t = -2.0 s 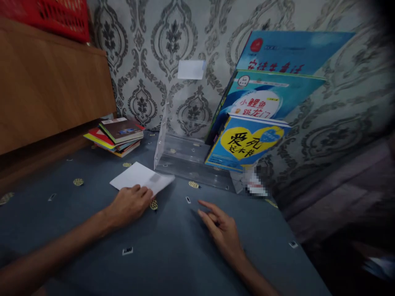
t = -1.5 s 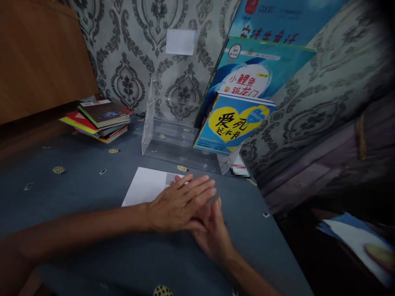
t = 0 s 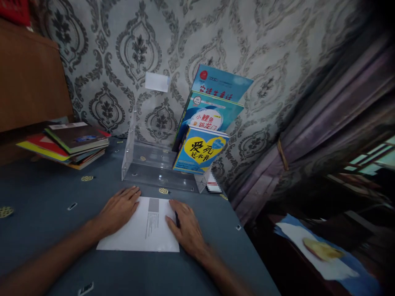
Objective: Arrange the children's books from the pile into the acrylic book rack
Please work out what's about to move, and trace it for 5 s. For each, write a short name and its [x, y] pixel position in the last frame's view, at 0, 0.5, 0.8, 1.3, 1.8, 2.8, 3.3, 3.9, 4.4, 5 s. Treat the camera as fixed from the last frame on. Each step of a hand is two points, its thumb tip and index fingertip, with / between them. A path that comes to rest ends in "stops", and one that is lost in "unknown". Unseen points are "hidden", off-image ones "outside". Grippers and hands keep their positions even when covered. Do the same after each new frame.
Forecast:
blue book with yellow heart: [201, 151] [201, 151] [201, 151] [193, 151] [191, 150] [200, 151] stops
left hand: [137, 201]/[141, 193] [130, 204]/[142, 206] [130, 205]/[142, 206] [130, 207]/[144, 206] [130, 207]/[144, 204] [166, 163]/[171, 153] [179, 161]/[182, 147] [174, 161]/[179, 148] [140, 209]/[147, 201] [132, 276]/[143, 230]
right hand: [169, 217]/[166, 202] [177, 203]/[173, 196] [194, 157]/[193, 147] [188, 141]/[196, 126] [186, 137]/[191, 125] [209, 163]/[214, 157] [207, 165]/[213, 158] [209, 165]/[215, 158] [139, 227]/[141, 200] [163, 234]/[167, 211]

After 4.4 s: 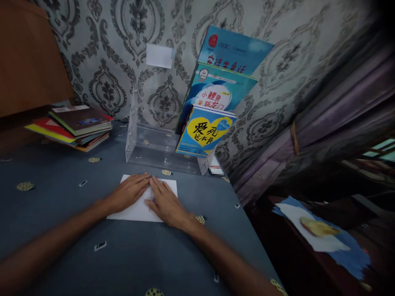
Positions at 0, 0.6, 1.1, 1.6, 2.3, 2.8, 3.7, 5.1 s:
white book with grey lines: [144, 197] [150, 202] [146, 200] [154, 196] [161, 209] [162, 208] [163, 211] [167, 225]
left hand: [144, 188]/[151, 181] [139, 239]/[148, 205] [134, 222]/[144, 215] [130, 206]/[133, 208] [154, 193]/[156, 192] [154, 200]/[157, 190] [153, 200]/[158, 191] [163, 194]/[164, 188]
right hand: [145, 202]/[145, 180] [166, 208]/[170, 190] [156, 230]/[154, 210] [172, 210]/[169, 206] [177, 198]/[175, 183] [175, 203]/[174, 187] [182, 233]/[179, 213] [165, 206]/[164, 193]

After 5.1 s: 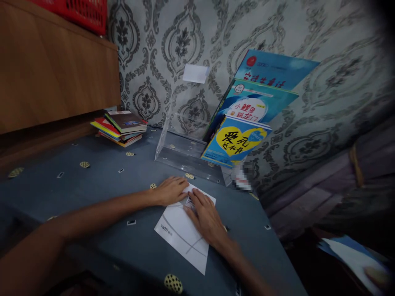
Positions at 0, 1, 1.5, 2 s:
right hand: [187, 205]/[187, 193] [202, 200]/[204, 191] [207, 199]/[207, 191] [203, 203]/[200, 193]

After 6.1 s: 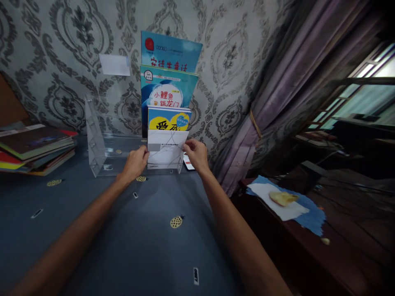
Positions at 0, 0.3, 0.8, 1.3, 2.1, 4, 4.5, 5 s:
white book with grey lines: [166, 149] [166, 149] [167, 149] [168, 149] [167, 151] [164, 164] stops
book with blue illustrated front and brown back: [34, 141] [34, 141] [34, 141] [34, 141] [34, 141] [57, 218] [97, 217] [147, 227]
left hand: [148, 153]/[150, 155] [148, 153]/[150, 157] [148, 153]/[149, 156] [148, 153]/[149, 156] [151, 146]/[142, 148] [103, 246]/[100, 242] [69, 216]/[67, 208] [116, 224]/[121, 210]
right hand: [184, 145]/[181, 144] [184, 145]/[181, 146] [184, 146]/[182, 146] [184, 145]/[182, 146] [183, 140]/[188, 131] [155, 212]/[146, 214] [149, 216]/[140, 216] [112, 239]/[107, 218]

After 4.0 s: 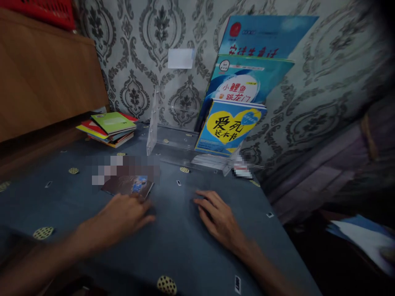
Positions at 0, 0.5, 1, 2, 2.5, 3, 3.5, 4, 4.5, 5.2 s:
book with blue illustrated front and brown back: [128, 181] [148, 191] [192, 216] [197, 219] [193, 212] [191, 215] [189, 215] [189, 216] [183, 240] [207, 214]
left hand: [154, 215]/[151, 211] [132, 182]/[129, 176] [165, 202]/[168, 192] [197, 214]/[205, 206] [203, 235]/[240, 260] [170, 190]/[180, 189] [168, 187]/[178, 190] [167, 188]/[178, 191] [168, 208]/[164, 212] unknown
right hand: [203, 206]/[193, 205] [196, 208]/[187, 204] [162, 213]/[159, 194] [228, 204]/[220, 190] [223, 209]/[216, 193] [218, 210]/[209, 199] [165, 216]/[160, 205] [163, 237]/[159, 220] outside/[151, 243] [243, 231]/[221, 194]

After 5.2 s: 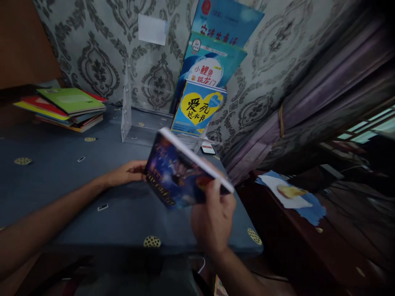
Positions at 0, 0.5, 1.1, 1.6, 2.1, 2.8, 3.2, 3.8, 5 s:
book with blue illustrated front and brown back: [184, 171] [164, 182] [164, 184] [160, 183] [167, 180] [165, 185] stops
right hand: [209, 178]/[194, 157] [192, 185]/[194, 181] [130, 188]/[128, 175] [171, 177]/[166, 167] [194, 165]/[182, 162] [201, 162]/[186, 160] [189, 170]/[184, 162] [185, 174]/[180, 168] [181, 177]/[177, 169]

